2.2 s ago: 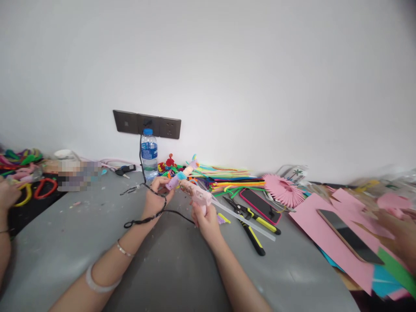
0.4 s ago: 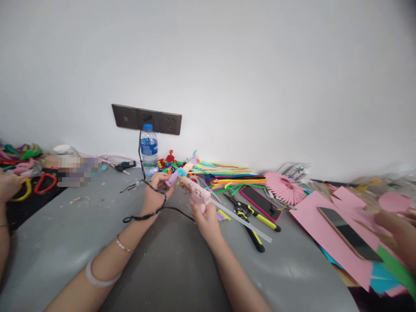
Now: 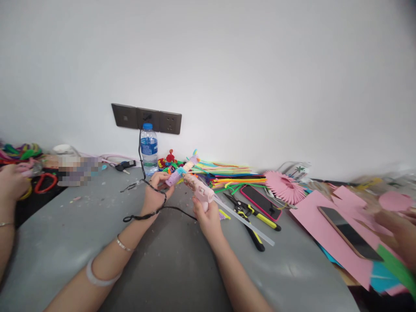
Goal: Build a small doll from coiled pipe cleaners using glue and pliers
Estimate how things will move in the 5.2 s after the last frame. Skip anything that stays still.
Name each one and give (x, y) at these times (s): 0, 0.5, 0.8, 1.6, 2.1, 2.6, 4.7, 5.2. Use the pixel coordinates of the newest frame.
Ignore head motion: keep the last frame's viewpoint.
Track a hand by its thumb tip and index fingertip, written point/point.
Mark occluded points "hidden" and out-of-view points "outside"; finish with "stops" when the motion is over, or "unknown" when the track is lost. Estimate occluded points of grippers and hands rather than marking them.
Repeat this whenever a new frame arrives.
pink hot glue gun: (201, 188) (201, 189) (196, 191) (202, 188) (196, 191) (205, 182) (102, 180) (93, 203)
right hand: (193, 198)/(191, 194) (194, 199)/(190, 198) (190, 201)/(187, 198) (194, 199)/(190, 205) (189, 201)/(186, 198) (206, 188)/(195, 191) (97, 191)/(118, 169) (100, 222)/(99, 198)

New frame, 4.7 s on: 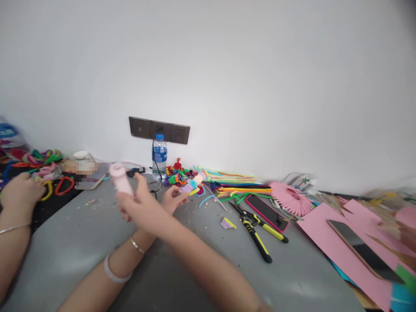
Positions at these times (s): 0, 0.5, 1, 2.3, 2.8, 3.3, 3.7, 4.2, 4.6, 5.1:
pastel pipe cleaner doll: hidden (191, 177) (182, 170) (189, 175) (191, 175) (185, 172) (179, 172) (183, 172) stops
pink hot glue gun: (122, 183) (110, 204) (128, 188) stops
small purple and yellow pipe cleaner arm: (228, 224) (228, 224) (228, 224) (217, 217) (205, 192) (205, 176) (210, 165) (187, 184) stops
right hand: (119, 192)/(134, 174) (115, 222)/(114, 200) (223, 210)/(221, 211) (214, 214)/(211, 209) (208, 192)/(209, 190) (208, 175)/(207, 171) (212, 165)/(211, 162) (189, 185)/(189, 184) stops

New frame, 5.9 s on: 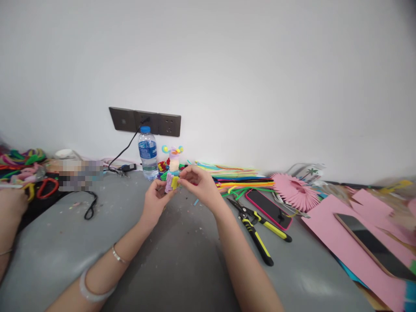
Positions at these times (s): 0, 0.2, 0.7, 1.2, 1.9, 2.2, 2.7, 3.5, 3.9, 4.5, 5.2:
pastel pipe cleaner doll: (174, 168) (174, 168) (187, 172) (196, 186) (196, 192) (197, 193) (197, 194) (195, 201) (194, 190) stops
small purple and yellow pipe cleaner arm: (172, 182) (169, 178) (177, 181) (183, 194) (183, 199) (183, 200) (183, 201) (180, 208) (180, 200) stops
left hand: (177, 191)/(168, 187) (175, 186)/(172, 182) (180, 191)/(181, 187) (184, 206)/(188, 199) (186, 212)/(189, 203) (187, 213)/(189, 205) (187, 214)/(188, 205) (185, 220)/(185, 209) (186, 218)/(189, 200) (187, 217)/(190, 200) (187, 215)/(190, 200)
right hand: (178, 180)/(181, 178) (192, 168)/(193, 170) (197, 180)/(190, 170) (201, 207)/(181, 183) (202, 219)/(185, 192) (201, 217)/(181, 195) (203, 221)/(184, 195) (204, 220)/(185, 194) (202, 209)/(182, 192) (201, 203)/(184, 188) (205, 206)/(175, 187)

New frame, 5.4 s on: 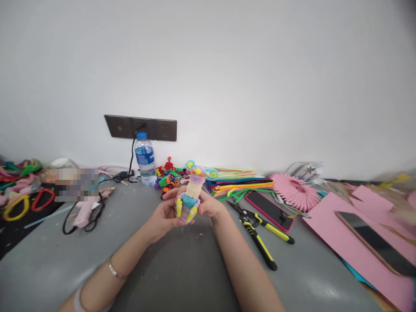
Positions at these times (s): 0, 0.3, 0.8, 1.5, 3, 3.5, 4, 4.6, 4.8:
pastel pipe cleaner doll: (192, 194) (193, 196) (193, 196) (193, 194) (191, 193) (170, 178) (174, 179) (175, 183) (172, 187)
left hand: (187, 223)/(189, 206) (187, 225)/(189, 208) (189, 225)/(191, 208) (188, 223)/(191, 203) (189, 221)/(191, 202) (176, 198)/(165, 195) (174, 197)/(163, 189) (171, 195)/(169, 181) (173, 197)/(168, 181)
right hand: (201, 214)/(178, 199) (199, 216)/(179, 198) (201, 217)/(183, 199) (204, 214)/(176, 200) (198, 208)/(174, 196) (185, 186)/(177, 177) (173, 189)/(176, 179) (178, 193)/(176, 183) (174, 197)/(173, 187)

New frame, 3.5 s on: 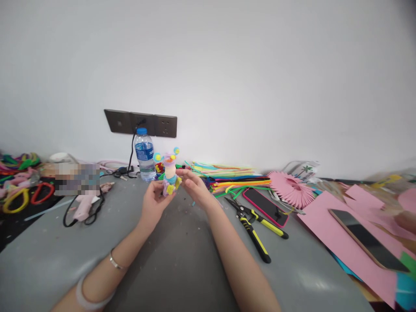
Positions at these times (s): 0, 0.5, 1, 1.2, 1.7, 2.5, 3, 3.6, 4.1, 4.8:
pastel pipe cleaner doll: (170, 173) (173, 175) (175, 179) (171, 182) (169, 184) (160, 180) (158, 175) (155, 178) (162, 184) (169, 193)
left hand: (175, 193)/(164, 190) (173, 192)/(162, 185) (171, 191)/(168, 177) (172, 192)/(167, 177) (172, 193)/(170, 184) (164, 187)/(162, 179) (158, 184)/(158, 176) (159, 184)/(159, 172) (162, 192)/(167, 180) (175, 206)/(176, 189)
right hand: (184, 181)/(176, 173) (173, 184)/(176, 175) (177, 189)/(176, 179) (173, 193)/(172, 183) (173, 193)/(172, 183) (176, 191)/(172, 180) (166, 193)/(164, 188) (164, 198)/(164, 190) (165, 212)/(173, 202) (178, 216)/(182, 204)

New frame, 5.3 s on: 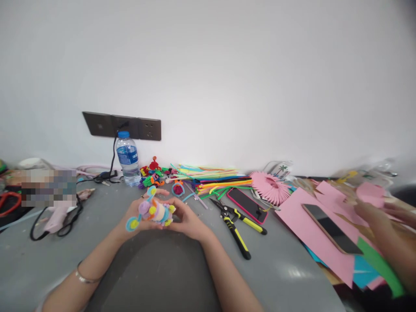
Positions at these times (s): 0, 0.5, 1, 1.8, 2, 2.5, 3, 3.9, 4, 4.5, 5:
pastel pipe cleaner doll: (158, 212) (161, 209) (163, 206) (160, 198) (161, 199) (158, 192) (150, 191) (152, 191) (153, 191) (154, 191) (179, 178)
right hand: (163, 228)/(163, 209) (181, 206)/(174, 192) (185, 198)/(183, 194) (171, 209)/(173, 208) (172, 209)/(173, 209) (173, 205)/(177, 200) (165, 215)/(171, 203) (171, 205)/(171, 206) (171, 205)/(171, 207) (166, 210)/(172, 200) (178, 198)/(178, 193)

